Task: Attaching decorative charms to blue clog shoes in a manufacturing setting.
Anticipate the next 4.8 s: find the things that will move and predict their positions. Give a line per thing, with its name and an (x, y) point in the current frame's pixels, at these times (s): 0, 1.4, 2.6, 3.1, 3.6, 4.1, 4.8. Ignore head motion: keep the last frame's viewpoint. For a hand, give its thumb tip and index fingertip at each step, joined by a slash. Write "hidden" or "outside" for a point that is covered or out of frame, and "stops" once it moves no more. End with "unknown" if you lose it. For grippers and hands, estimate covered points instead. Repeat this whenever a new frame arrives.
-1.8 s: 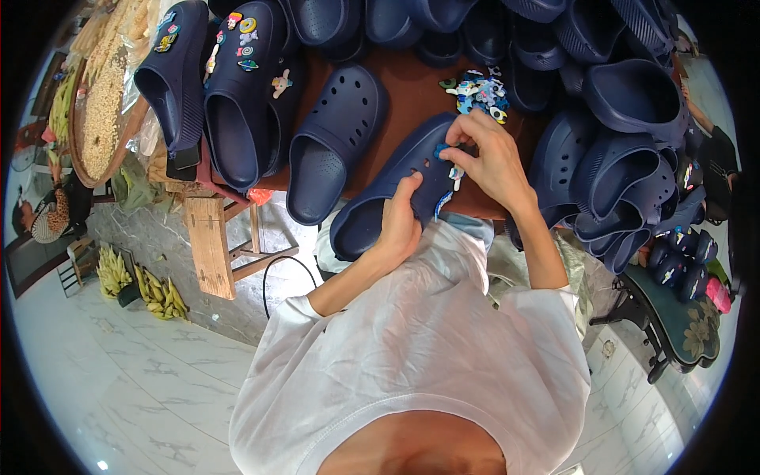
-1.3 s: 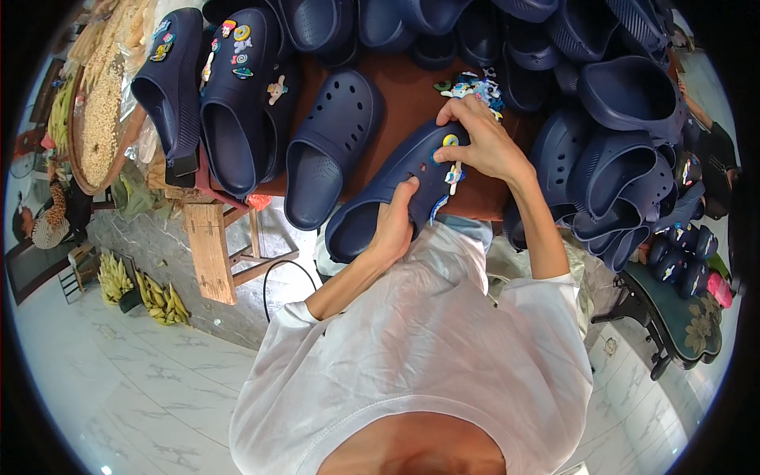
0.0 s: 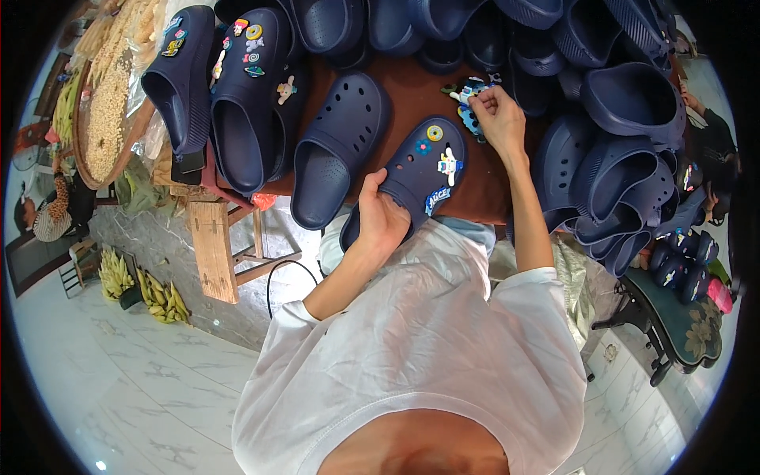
navy blue clog: (410, 180) (410, 183) (419, 154) (426, 140) (455, 70) outside outside
blue flower charm: (422, 147) hidden (423, 117) (412, 111) (407, 16) hidden hidden
white and blue cartoon charm: (474, 100) (415, 160) (404, 138) (394, 139) (405, 63) hidden hidden
left hand: (384, 169)/(408, 161) (416, 158)/(423, 163) (398, 131)/(411, 132) (384, 139)/(411, 132) (404, 165)/(423, 139) (350, 172)/(354, 156) (349, 164)/(331, 151)
right hand: (473, 100)/(483, 101) (427, 153)/(427, 151) (463, 156)/(469, 134) (415, 232)/(438, 189) (490, 160)/(496, 132) outside outside

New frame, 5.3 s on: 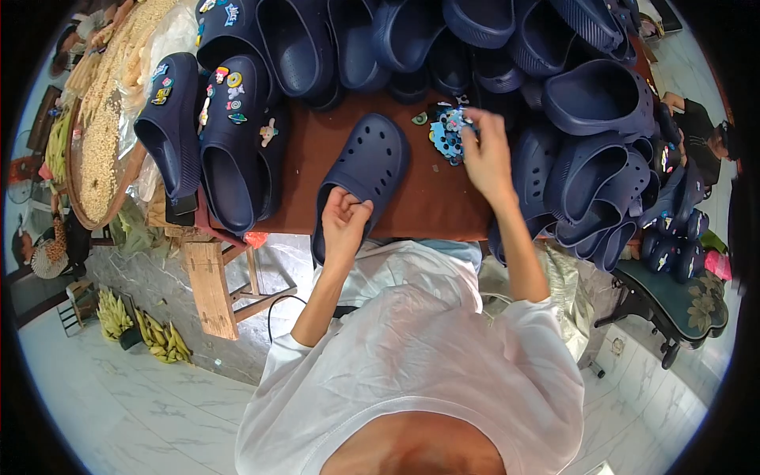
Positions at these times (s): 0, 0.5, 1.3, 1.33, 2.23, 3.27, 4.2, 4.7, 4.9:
navy blue clog: (360, 184) (389, 185) (388, 186) (388, 186) (386, 185) (394, 209) stops
brown football charm: hidden hidden (449, 146) (444, 153) (422, 153) (425, 176) stops
left hand: (368, 203)/(362, 185) (393, 202)/(393, 189) (378, 168)/(391, 157) (379, 166)/(392, 156) (385, 161)/(400, 149) (388, 182)/(406, 172) (374, 188)/(389, 177) (379, 180)/(394, 170) (379, 178)/(394, 166)
right hand: (466, 129)/(469, 113) (462, 163)/(459, 146) (453, 153)/(459, 149) (449, 154)/(455, 150) (424, 156)/(426, 149) (421, 176)/(428, 150) (474, 153)/(472, 137) (470, 148)/(472, 140) (458, 147)/(460, 140)

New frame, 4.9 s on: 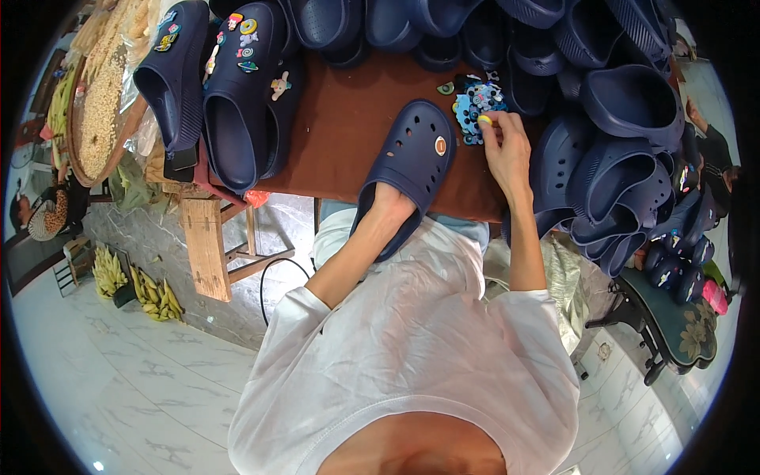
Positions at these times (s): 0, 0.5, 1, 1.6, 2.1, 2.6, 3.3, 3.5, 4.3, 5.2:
navy blue clog: (405, 175) hidden hidden hidden (394, 200) (397, 199) (392, 198) (393, 200) (388, 201) hidden
brown football charm: (441, 146) hidden hidden hidden (452, 196) (451, 194) (446, 192) (446, 194) (449, 192) hidden
yellow ring charm: (484, 120) (453, 130) (447, 130) (448, 150) (447, 162) (446, 157) (445, 156) (443, 158) (453, 157) (453, 160)
right hand: (485, 124)/(488, 117) (456, 133)/(455, 123) (454, 132)/(451, 122) (453, 146)/(450, 139) (450, 165)/(441, 154) (447, 163)/(449, 155) (439, 165)/(443, 151) (437, 165)/(445, 152) (450, 167)/(452, 153) (452, 165)/(455, 156)

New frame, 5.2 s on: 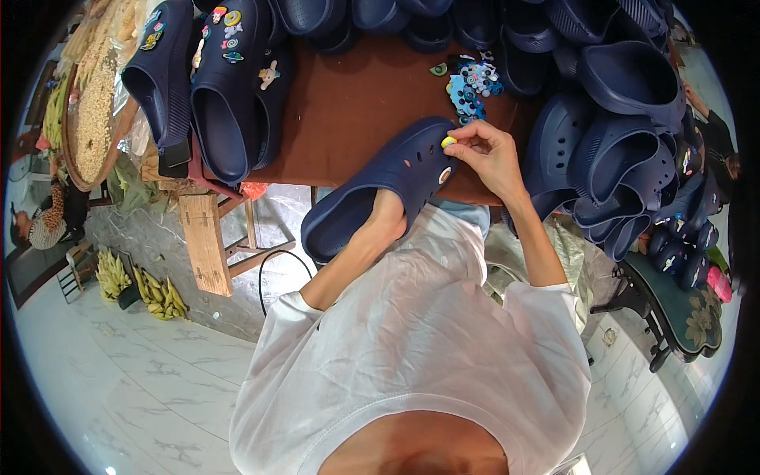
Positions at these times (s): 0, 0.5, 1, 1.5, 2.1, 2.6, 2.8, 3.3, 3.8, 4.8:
brown football charm: hidden hidden hidden (443, 170) (435, 152) (437, 151) (438, 151) (441, 153) (443, 158) (439, 161)
yellow ring charm: (449, 142) (455, 148) (449, 143) (437, 133) (419, 116) (423, 115) (424, 116) (427, 117) (430, 123) (428, 125)
small red charm: hidden hidden hidden hidden hidden (484, 124) (463, 124) (439, 130) (442, 138) (437, 143)
right hand: (448, 148)/(450, 138) (453, 153)/(457, 145) (448, 148)/(457, 132) (443, 142)/(437, 125) (491, 119)/(486, 109) (482, 129)/(488, 119) (468, 131)/(468, 120) (445, 135)/(446, 128) (443, 137)/(451, 115) (446, 140)/(446, 119)

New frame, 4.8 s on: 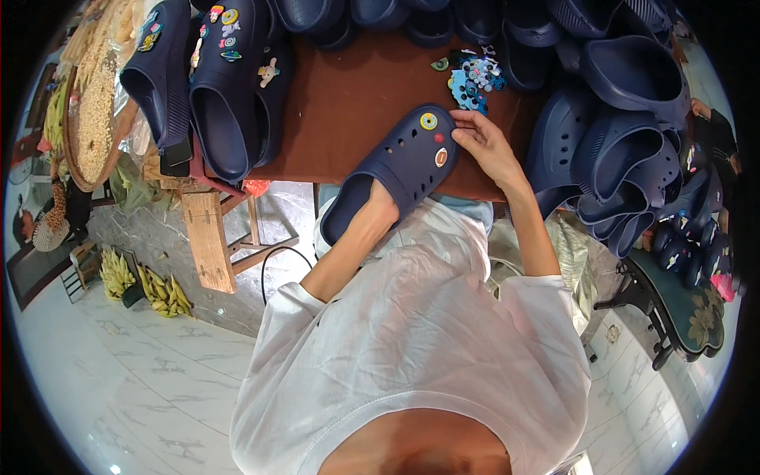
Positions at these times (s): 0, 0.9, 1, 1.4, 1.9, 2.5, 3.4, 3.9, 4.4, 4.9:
navy blue clog: (393, 173) (396, 170) (396, 170) (395, 172) (393, 175) (391, 162) (392, 158) (397, 154) stops
brown football charm: (441, 157) (444, 156) (444, 156) (444, 159) (443, 162) (436, 141) (437, 133) (440, 124) stops
yellow ring charm: (429, 120) (434, 120) (436, 119) (432, 118) (432, 125) (419, 105) (419, 98) (419, 92) stops
small red charm: (438, 138) hidden hidden hidden (442, 142) (431, 123) (431, 114) (434, 106) stops
blue flower charm: hidden hidden hidden hidden hidden hidden (485, 115) (439, 148) stops
right hand: (447, 135)/(447, 114) (434, 130)/(435, 111) (434, 129)/(436, 111) (433, 127)/(429, 110) (433, 126)/(432, 115) (498, 110)/(497, 97) (484, 120)/(490, 112) (444, 151)/(441, 144) (439, 150)/(442, 144) (434, 150)/(438, 149)

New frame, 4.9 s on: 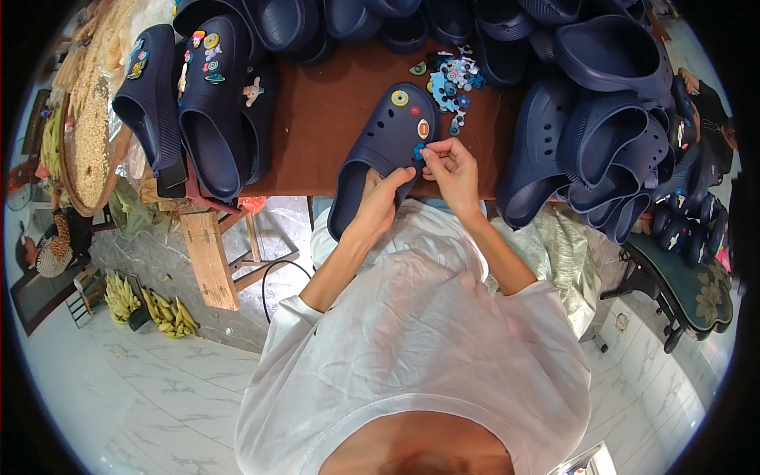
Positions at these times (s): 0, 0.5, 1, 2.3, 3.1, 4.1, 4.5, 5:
navy blue clog: (385, 160) (384, 161) (384, 160) (385, 161) (384, 162) (363, 152) stops
brown football charm: (423, 128) (424, 128) (423, 128) (424, 127) (431, 128) (381, 102) stops
yellow ring charm: (399, 97) (399, 97) (399, 97) (399, 97) (409, 98) (345, 88) stops
small red charm: (416, 110) (415, 110) (414, 110) (415, 110) (424, 111) (365, 91) stops
blue flower charm: (420, 151) (422, 151) (420, 150) (423, 149) (428, 149) (391, 121) stops
pale blue figure charm: (458, 120) (458, 120) (458, 120) (418, 161) (424, 159) (387, 133) stops
small round teal charm: (454, 129) (454, 129) (454, 129) (454, 129) hidden (452, 132) (397, 140) (392, 148)
left hand: (412, 168)/(407, 150) (393, 163)/(399, 150) (403, 176)/(403, 156) (405, 173)/(405, 156) (419, 177)/(416, 152) (380, 153)/(380, 137) (378, 153)/(382, 141) (388, 144)/(383, 135)
right hand: (421, 154)/(425, 153) (469, 134)/(465, 123) (461, 134)/(463, 125) (424, 168)/(428, 161) (428, 162)/(439, 153) (455, 136)/(459, 127) (410, 146)/(414, 138) (405, 154)/(399, 147)

